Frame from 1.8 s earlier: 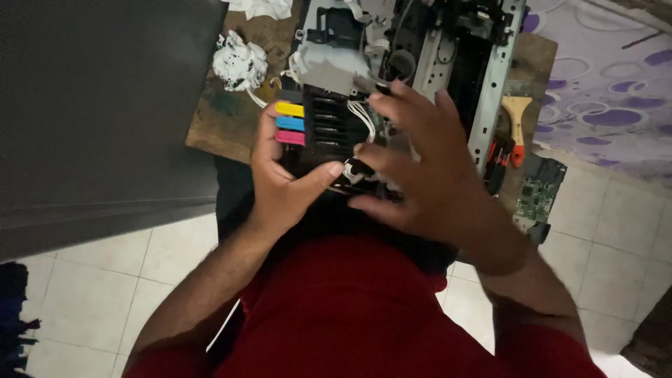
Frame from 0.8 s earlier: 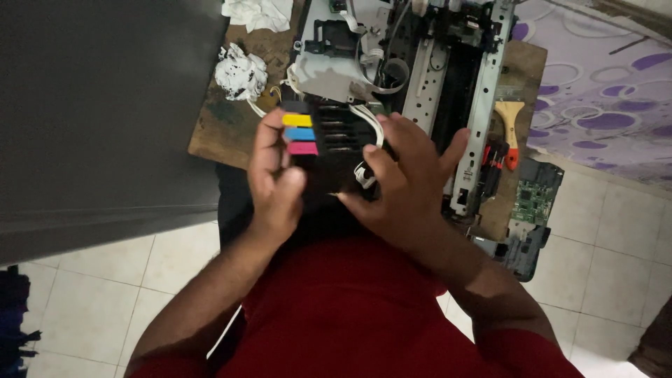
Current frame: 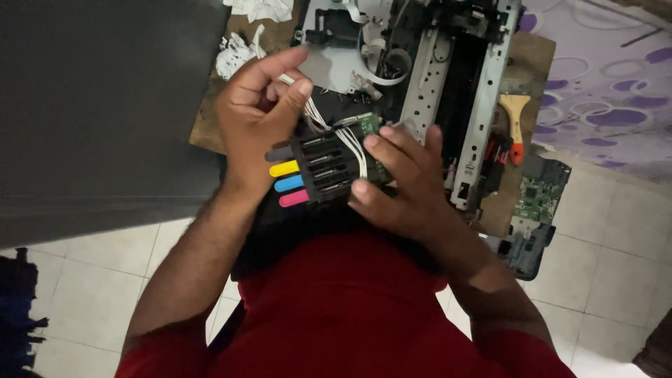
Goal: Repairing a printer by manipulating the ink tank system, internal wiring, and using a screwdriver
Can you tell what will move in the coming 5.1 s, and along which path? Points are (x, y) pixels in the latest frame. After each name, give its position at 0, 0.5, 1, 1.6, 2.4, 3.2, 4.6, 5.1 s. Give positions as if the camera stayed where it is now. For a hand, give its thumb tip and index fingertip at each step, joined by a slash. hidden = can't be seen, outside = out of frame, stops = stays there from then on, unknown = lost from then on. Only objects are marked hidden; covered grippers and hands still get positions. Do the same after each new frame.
black ink tank assembly with colored tabs and white wires: (336, 163) (351, 156) (360, 142) (348, 141) (353, 143) (348, 146) (347, 211) (347, 217)
left hand: (308, 83)/(302, 52) (317, 104)/(308, 57) (372, 185)/(319, 91) (372, 173)/(323, 104) (358, 172)/(326, 109) (329, 187)/(323, 105) (340, 172)/(345, 164) (337, 188)/(348, 178)
right hand: (349, 197)/(358, 186) (348, 195)/(380, 171) (357, 194)/(390, 161) (355, 182)/(380, 161) (350, 170)/(378, 171) (342, 182)/(374, 165) (368, 200)/(369, 228) (374, 213)/(369, 237)

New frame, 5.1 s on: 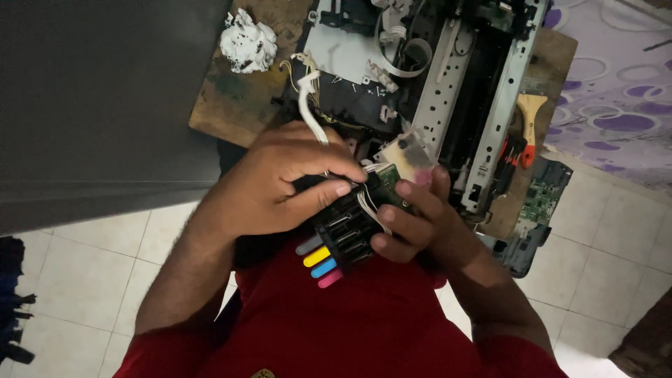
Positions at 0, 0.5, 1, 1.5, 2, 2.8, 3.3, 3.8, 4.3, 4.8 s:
black ink tank assembly with colored tabs and white wires: (357, 215) (358, 219) (356, 212) (385, 147) (353, 138) (344, 128) (342, 117) (338, 114) (334, 122) (335, 128)
left hand: (351, 187)/(364, 177) (351, 186)/(356, 188) (326, 146)/(333, 111) (291, 166)/(218, 58) (356, 167)/(333, 143) (316, 137)/(304, 118) (313, 117)/(310, 102) (310, 99)/(291, 61) (352, 152)/(286, 69) (348, 149)/(298, 79)
right hand: (382, 211)/(378, 237) (388, 214)/(383, 243) (386, 214)/(375, 232) (367, 194)/(410, 159) (344, 163)/(363, 150) (392, 114)/(394, 72) (377, 111)/(362, 94) (369, 109)/(367, 89) (364, 117)/(363, 108) (371, 127)/(355, 106)

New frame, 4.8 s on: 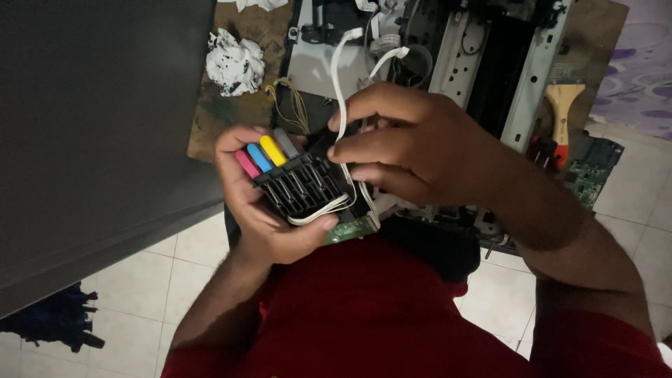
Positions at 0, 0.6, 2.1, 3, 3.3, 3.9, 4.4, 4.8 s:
black ink tank assembly with colored tabs and white wires: (311, 185) (308, 178) (307, 170) (304, 170) (306, 165) (302, 162) (296, 166) (307, 183)
left hand: (325, 211)/(263, 140) (327, 203)/(260, 137) (312, 188)/(262, 128) (309, 195)/(255, 126) (296, 191)/(265, 127) (303, 170)/(264, 128) (303, 168)/(253, 131) (323, 190)/(266, 153)
right hand: (353, 176)/(334, 154) (354, 192)/(342, 165) (345, 160)/(358, 167) (340, 130)/(341, 140) (348, 139)/(350, 138) (352, 140)/(330, 118) (318, 258)/(335, 160) (325, 214)/(327, 145)

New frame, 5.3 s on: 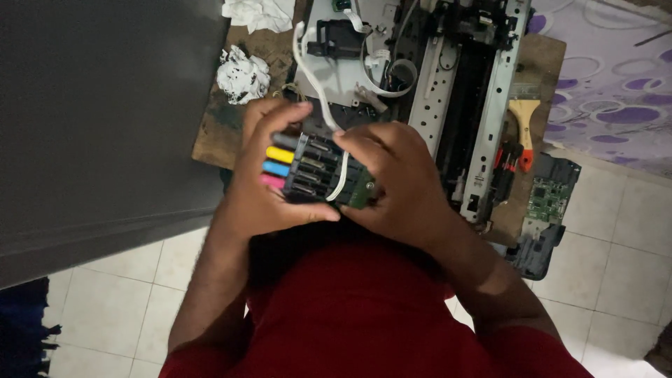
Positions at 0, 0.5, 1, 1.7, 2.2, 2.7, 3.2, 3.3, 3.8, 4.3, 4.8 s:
black ink tank assembly with colored tabs and white wires: (323, 171) (319, 178) (319, 177) (322, 175) (313, 144) (318, 144) (317, 140) (317, 139) (316, 130) (316, 134) (320, 135)
left hand: (337, 218)/(301, 109) (333, 225)/(324, 133) (335, 230)/(316, 138) (341, 220)/(322, 140) (324, 182)/(304, 138) (335, 192)/(313, 140) (337, 181)/(313, 141) (334, 177)/(311, 138) (340, 164)/(312, 119) (335, 169)/(304, 118) (336, 166)/(320, 131)
right hand: (330, 197)/(342, 133) (324, 206)/(332, 146) (334, 214)/(336, 148) (337, 209)/(340, 146) (386, 242)/(421, 215) (358, 188)/(378, 140) (356, 194)/(391, 125) (376, 198)/(390, 129) (351, 178)/(382, 131) (345, 185)/(380, 124) (338, 193)/(361, 130)

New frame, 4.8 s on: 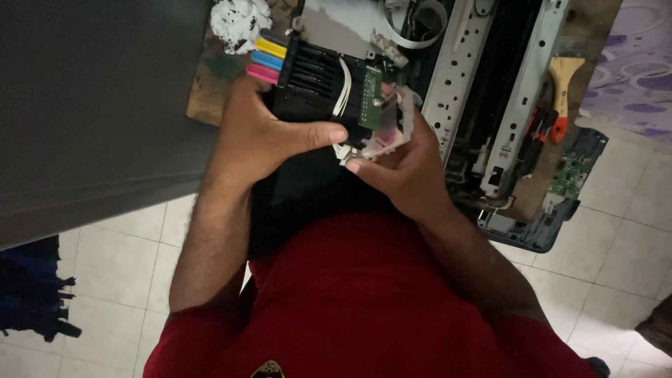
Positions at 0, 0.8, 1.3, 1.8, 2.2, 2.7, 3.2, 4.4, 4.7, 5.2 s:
black ink tank assembly with colored tabs and white wires: (330, 92) (347, 101) (342, 97) (341, 97) (339, 91) (339, 99) (340, 96) (334, 101) (334, 100) (343, 106)
left hand: (347, 131)/(330, 87) (359, 128)/(333, 68) (349, 127)/(331, 70) (348, 133)/(331, 77) (338, 125)/(319, 70) (346, 134)/(328, 89) (340, 126)/(325, 81) (313, 74)/(326, 60) (311, 70)/(326, 59) (317, 98)/(325, 60)
right hand: (348, 161)/(377, 88) (346, 167)/(366, 103) (343, 170)/(363, 99) (339, 170)/(358, 104) (361, 164)/(378, 100) (360, 153)/(377, 96) (364, 155)/(376, 101) (372, 148)/(393, 117) (373, 146)/(398, 107) (381, 167)/(418, 102)

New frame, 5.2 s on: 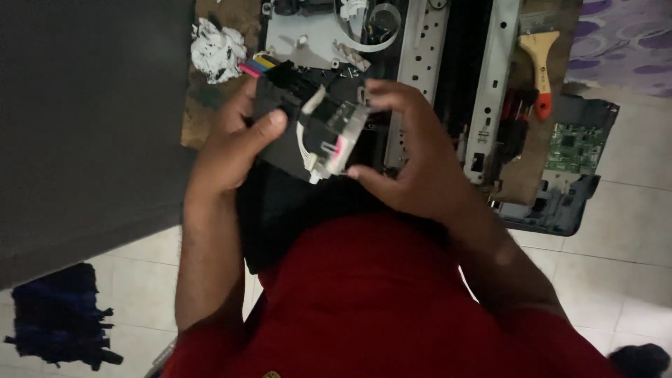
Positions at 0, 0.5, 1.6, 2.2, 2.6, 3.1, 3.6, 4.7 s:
black ink tank assembly with colored tabs and white wires: (304, 118) (308, 159) (289, 152) (294, 165) (289, 142) (284, 141) (285, 139) (297, 141)
left hand: (279, 114)/(287, 78) (283, 179)/(276, 122) (252, 116)/(270, 102) (264, 120)/(235, 74) (249, 93)/(227, 34) (267, 114)/(226, 29) (268, 115)/(231, 58) (271, 134)/(255, 105)
right hand: (351, 170)/(371, 104) (333, 186)/(330, 106) (336, 186)/(315, 128) (337, 186)/(311, 129) (330, 175)/(315, 110) (331, 178)/(309, 116) (321, 178)/(331, 116) (377, 145)/(402, 73)

